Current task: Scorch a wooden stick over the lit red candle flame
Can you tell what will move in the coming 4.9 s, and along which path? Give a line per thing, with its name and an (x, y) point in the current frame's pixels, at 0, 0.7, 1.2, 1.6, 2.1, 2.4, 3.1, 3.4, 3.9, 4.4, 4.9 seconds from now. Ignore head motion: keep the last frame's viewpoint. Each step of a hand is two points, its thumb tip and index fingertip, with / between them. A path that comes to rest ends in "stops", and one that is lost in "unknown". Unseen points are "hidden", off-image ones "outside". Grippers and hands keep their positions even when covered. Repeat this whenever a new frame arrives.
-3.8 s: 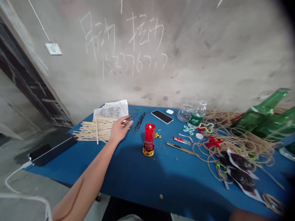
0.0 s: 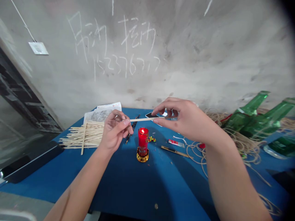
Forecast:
pale flat wooden stick: (145, 120) (149, 128) (153, 129) (153, 130) (155, 131) (155, 131) (154, 131) (154, 131) (154, 130) (156, 130) (156, 130)
left hand: (131, 120)/(123, 120) (134, 122)/(131, 126) (121, 112)/(121, 122) (122, 114)/(122, 122) stops
right hand: (154, 120)/(153, 117) (164, 128)/(164, 128) (166, 130)/(167, 130) (165, 131)/(167, 131) (166, 132)/(168, 131) (166, 132)/(167, 132) (166, 134)/(166, 132) (166, 134)/(165, 132) (166, 133)/(165, 131) (168, 132)/(168, 131) (168, 132)/(168, 131)

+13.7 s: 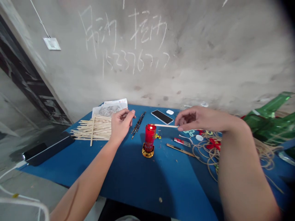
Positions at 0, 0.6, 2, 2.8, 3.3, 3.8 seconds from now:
pale flat wooden stick: (166, 126) (163, 126) (154, 125) (153, 125) stops
right hand: (178, 132)/(176, 128) (175, 132)/(173, 129) (164, 129)/(166, 128) (164, 128)/(163, 127) (162, 129)/(162, 127) (161, 130)/(161, 128)

